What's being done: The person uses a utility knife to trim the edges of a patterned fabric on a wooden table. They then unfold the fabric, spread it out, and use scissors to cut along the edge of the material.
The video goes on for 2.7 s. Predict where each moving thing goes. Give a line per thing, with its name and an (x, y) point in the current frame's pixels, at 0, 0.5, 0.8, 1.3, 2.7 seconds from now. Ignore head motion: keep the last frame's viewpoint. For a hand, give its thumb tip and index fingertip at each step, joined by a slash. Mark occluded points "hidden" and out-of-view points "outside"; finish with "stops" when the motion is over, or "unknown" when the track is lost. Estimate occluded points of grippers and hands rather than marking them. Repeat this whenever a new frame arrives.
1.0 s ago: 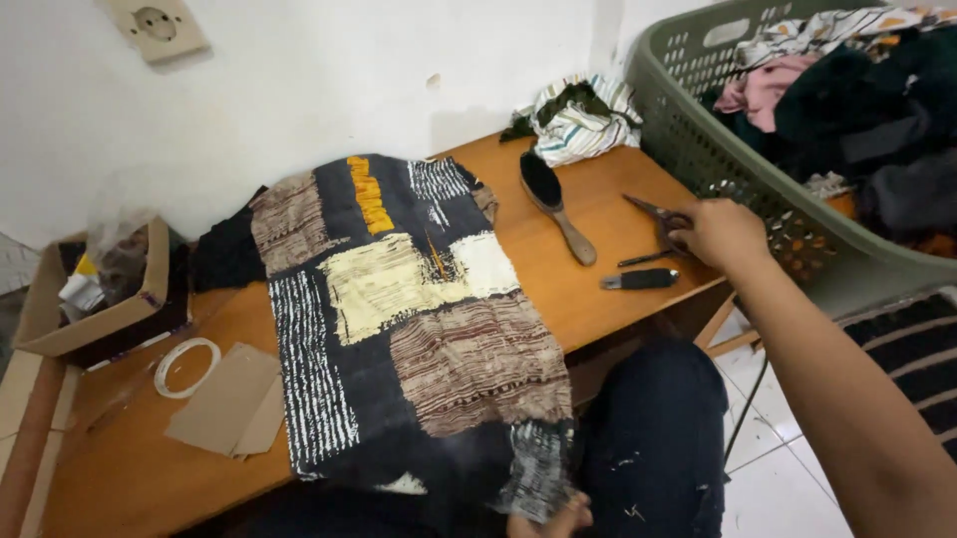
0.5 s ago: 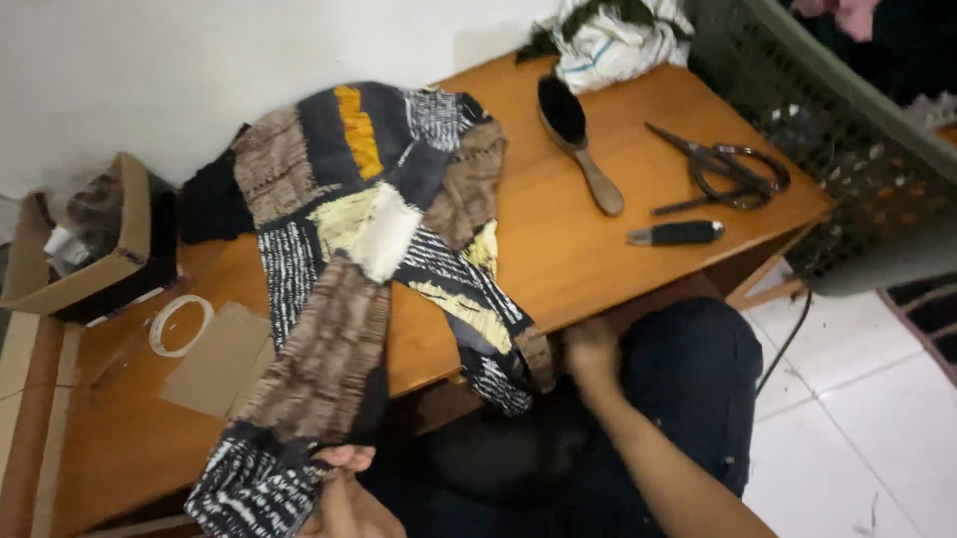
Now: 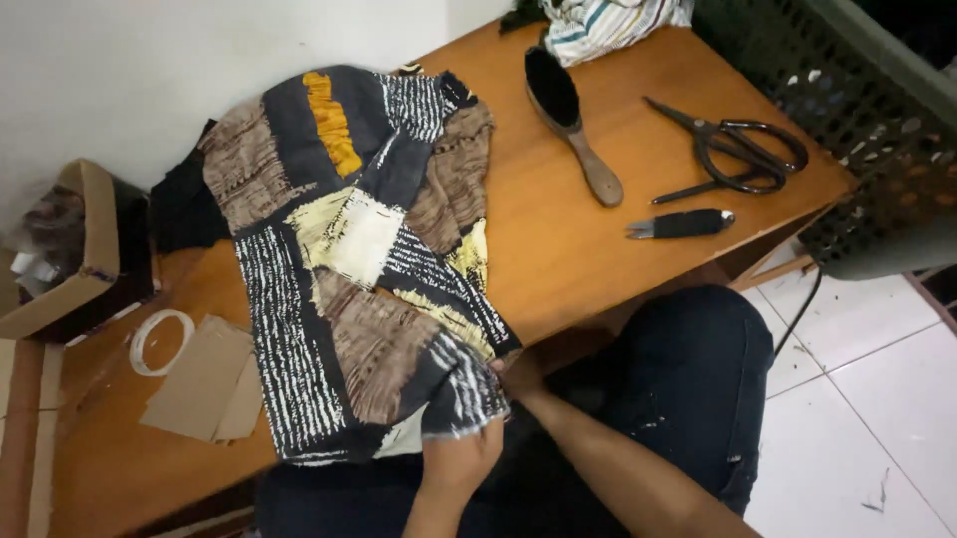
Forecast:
patchwork patterned garment: (359, 262) (347, 263) (335, 261) (331, 272) (322, 290)
left hand: (491, 398)/(483, 378) (411, 380)/(407, 361) (397, 393)/(374, 363) (396, 401)/(400, 399) (381, 402)/(376, 380)
right hand: (487, 375)/(511, 332) (529, 356)/(534, 334) (537, 346)/(536, 337) (526, 351)/(531, 348) (527, 358)/(532, 370)

